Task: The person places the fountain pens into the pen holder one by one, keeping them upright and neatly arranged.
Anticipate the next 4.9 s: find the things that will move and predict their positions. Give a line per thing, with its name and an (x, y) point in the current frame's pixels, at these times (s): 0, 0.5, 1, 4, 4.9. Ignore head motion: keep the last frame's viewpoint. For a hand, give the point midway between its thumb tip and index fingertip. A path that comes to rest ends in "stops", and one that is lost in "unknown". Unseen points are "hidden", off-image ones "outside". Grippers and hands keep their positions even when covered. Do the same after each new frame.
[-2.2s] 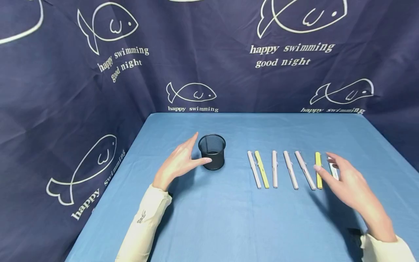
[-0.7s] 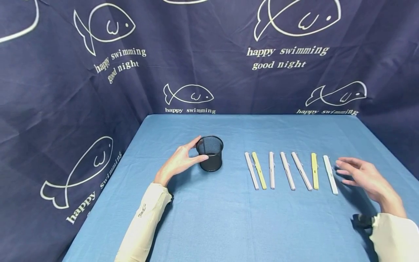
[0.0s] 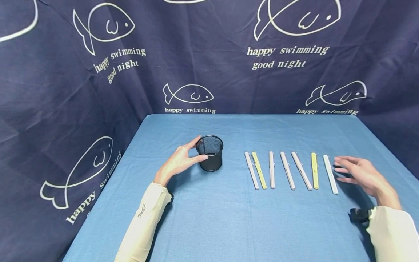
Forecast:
white fountain pen: (331, 174) (331, 174) (330, 174) (331, 171) (324, 159)
right hand: (342, 159) (340, 160) (338, 161) (338, 160) (330, 149)

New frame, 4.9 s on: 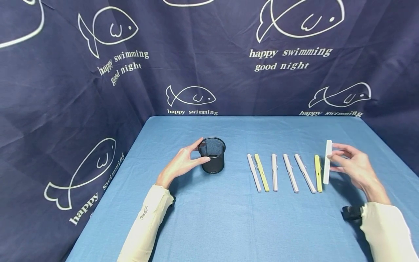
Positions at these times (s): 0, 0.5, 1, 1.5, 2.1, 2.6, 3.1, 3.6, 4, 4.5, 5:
white fountain pen: (327, 162) (322, 157) (314, 152) (305, 150) (297, 147) (289, 144) (278, 143) (271, 142) (263, 141) (254, 140) (244, 139)
right hand: (334, 151) (330, 146) (322, 141) (312, 139) (304, 135) (296, 132) (285, 131) (276, 130) (269, 129) (259, 129) (251, 127)

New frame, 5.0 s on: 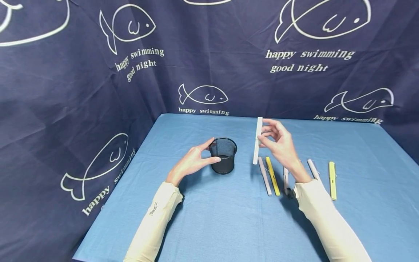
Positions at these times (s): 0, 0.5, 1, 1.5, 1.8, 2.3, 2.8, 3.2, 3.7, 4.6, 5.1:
white fountain pen: (257, 140) (248, 139) (243, 138) (239, 137) (237, 136) (236, 133) (235, 135) (235, 136) (234, 138) (233, 140) (223, 152)
right hand: (265, 129) (255, 128) (250, 127) (246, 125) (245, 124) (244, 122) (243, 124) (243, 126) (242, 127) stops

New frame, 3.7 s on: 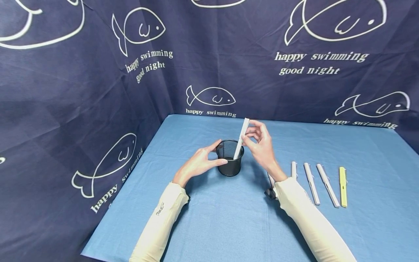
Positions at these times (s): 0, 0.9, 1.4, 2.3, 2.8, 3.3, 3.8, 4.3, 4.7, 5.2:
white fountain pen: (241, 140) (240, 142) (230, 154) stops
right hand: (249, 129) (248, 132) (250, 132) (262, 131) (266, 132) (273, 133) (280, 134) (290, 135) (297, 136) (305, 137)

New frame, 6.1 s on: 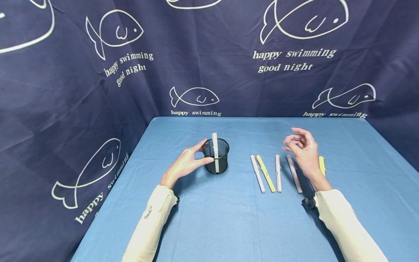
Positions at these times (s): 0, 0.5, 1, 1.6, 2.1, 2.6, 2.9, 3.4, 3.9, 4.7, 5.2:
right hand: (293, 134) (300, 136) (307, 137) (314, 138) (321, 139) (325, 141) (328, 143) (333, 147) (332, 150) (331, 153) (332, 155)

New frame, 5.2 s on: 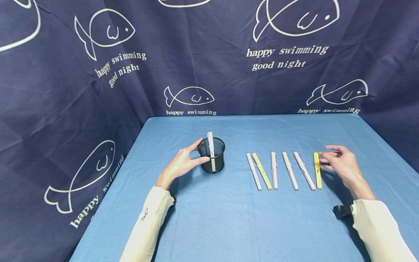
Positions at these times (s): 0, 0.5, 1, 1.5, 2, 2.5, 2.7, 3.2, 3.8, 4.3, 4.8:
right hand: (326, 151) (328, 153) (329, 153) (328, 156) (327, 157) (324, 160) stops

